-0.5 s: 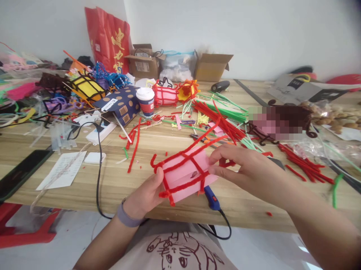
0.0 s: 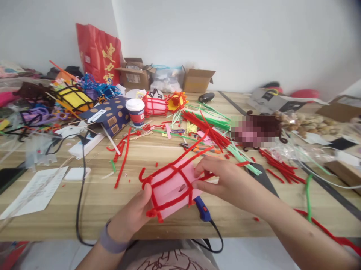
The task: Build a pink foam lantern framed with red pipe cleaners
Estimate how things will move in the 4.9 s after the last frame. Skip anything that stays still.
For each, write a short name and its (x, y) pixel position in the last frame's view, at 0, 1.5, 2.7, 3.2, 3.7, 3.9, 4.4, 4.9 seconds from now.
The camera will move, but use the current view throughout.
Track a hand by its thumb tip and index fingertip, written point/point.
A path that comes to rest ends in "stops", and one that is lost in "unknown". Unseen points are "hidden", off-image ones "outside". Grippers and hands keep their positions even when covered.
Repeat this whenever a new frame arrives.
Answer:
pink foam lantern with red pipe cleaner frame: (174, 187) (172, 185) (167, 178) (168, 181) (184, 148) (187, 146) (186, 147) (181, 146)
left hand: (150, 180)/(173, 176) (150, 171)/(170, 173) (141, 164)/(166, 166) unknown
right hand: (193, 181)/(197, 180) (190, 176)/(193, 176) (175, 169)/(176, 173) (188, 186)/(186, 187) (193, 142)/(193, 142) (194, 138)/(193, 136) (193, 140)/(192, 138) (187, 139)/(189, 143)

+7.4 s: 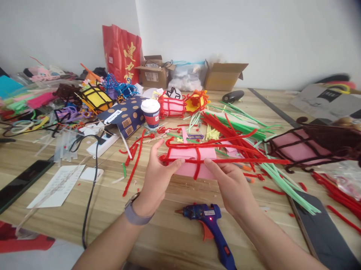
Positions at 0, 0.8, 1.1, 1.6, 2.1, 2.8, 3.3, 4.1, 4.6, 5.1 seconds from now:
pink foam lantern with red pipe cleaner frame: (192, 161) (189, 163) (190, 164) (192, 164) (193, 163) (199, 157) (197, 158) (196, 160) (197, 159) (209, 152)
left hand: (184, 158)/(165, 139) (183, 158)/(163, 139) (186, 160)/(164, 139) (188, 161)/(166, 140) (188, 161)/(166, 140) (179, 158)/(177, 150) (178, 160)/(175, 149) (175, 161)/(168, 148) (185, 165)/(176, 145) (163, 152)/(166, 154)
right hand: (202, 159)/(200, 169) (199, 160)/(195, 156) (200, 160)/(196, 161) (200, 161)/(196, 164) (201, 161)/(197, 162) (207, 157)/(206, 160) (202, 160)/(203, 163) (201, 162)/(203, 169) (204, 160)/(201, 160) (218, 152)/(217, 155)

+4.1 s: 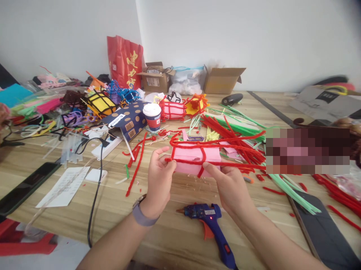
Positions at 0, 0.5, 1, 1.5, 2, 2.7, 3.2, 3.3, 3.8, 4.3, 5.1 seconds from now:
pink foam lantern with red pipe cleaner frame: (195, 160) (196, 159) (207, 152) (208, 152) (197, 159) (196, 160) (196, 160) (196, 160) (196, 160) (196, 160) (187, 152)
left hand: (176, 161)/(169, 149) (185, 164)/(177, 146) (164, 153)/(167, 155) (165, 148)/(167, 166) (191, 161)/(192, 156) (190, 162)/(188, 156) (191, 162)/(188, 157) (191, 162)/(188, 157) (191, 163)/(188, 157) (192, 164)/(189, 158) (177, 152)/(175, 142)
right hand: (200, 162)/(202, 169) (203, 160)/(200, 161) (216, 152)/(216, 155) (217, 151)/(216, 154) (203, 159)/(201, 162) (202, 161)/(201, 165) (203, 161)/(199, 159) (203, 161)/(200, 159) (203, 161)/(200, 161) (203, 161)/(199, 158) (222, 153)/(217, 159)

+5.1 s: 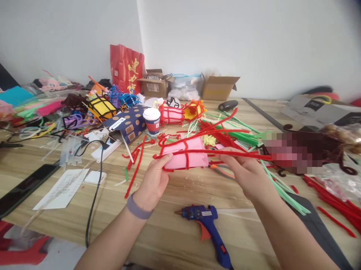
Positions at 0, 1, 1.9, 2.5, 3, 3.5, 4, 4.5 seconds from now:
pink foam lantern with red pipe cleaner frame: (185, 154) (184, 151) (192, 162) (178, 158) (182, 161) (176, 158) (175, 157) (170, 161)
blue hot glue gun: (205, 217) (205, 217) (205, 217) (205, 219) (250, 219) (205, 195) (203, 191) (221, 203)
left hand: (175, 154)/(173, 145) (173, 151)/(175, 145) (191, 172)/(189, 160) (177, 165)/(173, 152) (172, 161)/(176, 152) (171, 162)/(172, 161) (171, 161)/(171, 162) (171, 163)/(167, 164)
right hand: (217, 155)/(212, 161) (219, 163)/(219, 173) (212, 155)/(211, 157) (212, 234)/(215, 229) (229, 223)/(227, 216) (193, 197)/(193, 200) (193, 192)/(193, 196) (216, 203)/(214, 203)

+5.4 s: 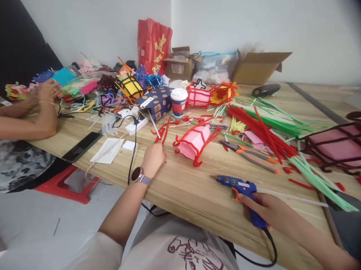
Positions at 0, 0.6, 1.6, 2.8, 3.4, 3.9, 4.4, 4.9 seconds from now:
blue hot glue gun: (243, 188) (251, 190) stops
long red pipe cleaner: (165, 136) (163, 130) (191, 157) (202, 145) (219, 135) (237, 107) (233, 114) (233, 126)
left hand: (166, 152)/(165, 152) (168, 135)/(163, 142) (193, 143)/(196, 161) (218, 145)/(209, 166) (240, 149)/(230, 170) (249, 154)/(248, 176) (247, 150)/(245, 171) (247, 147)/(244, 169)
right hand: (234, 194)/(251, 214) (251, 191)/(252, 198) (237, 189)/(224, 191) (263, 195)/(254, 172) (224, 207)/(205, 196) (234, 191)/(221, 202) (232, 196)/(218, 207) (223, 197)/(211, 193)

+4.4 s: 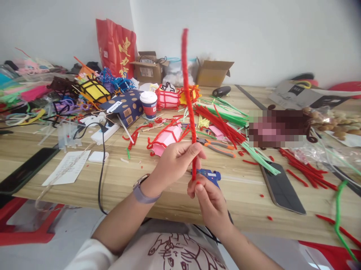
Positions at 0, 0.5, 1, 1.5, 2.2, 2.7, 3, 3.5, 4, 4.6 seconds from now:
long red pipe cleaner: (191, 113) (192, 123) (197, 117) (193, 116) (207, 119) (200, 120) (201, 126) (190, 124) (199, 136) (220, 128)
left hand: (202, 142)/(205, 160) (202, 140)/(204, 159) (204, 147)/(204, 164) (202, 143)/(204, 161) (211, 151)/(206, 169) (205, 147)/(208, 163) (197, 171)/(198, 173) (196, 179)/(197, 187) (193, 155)/(195, 155) (208, 162)/(207, 164)
right hand: (197, 185)/(188, 198) (190, 187)/(181, 187) (194, 185)/(187, 195) (197, 188)/(186, 191) (191, 189)/(182, 194) (194, 187)/(184, 192) (195, 181)/(190, 192) (196, 180)/(191, 191) (194, 182)/(184, 184) (205, 147)/(203, 154)

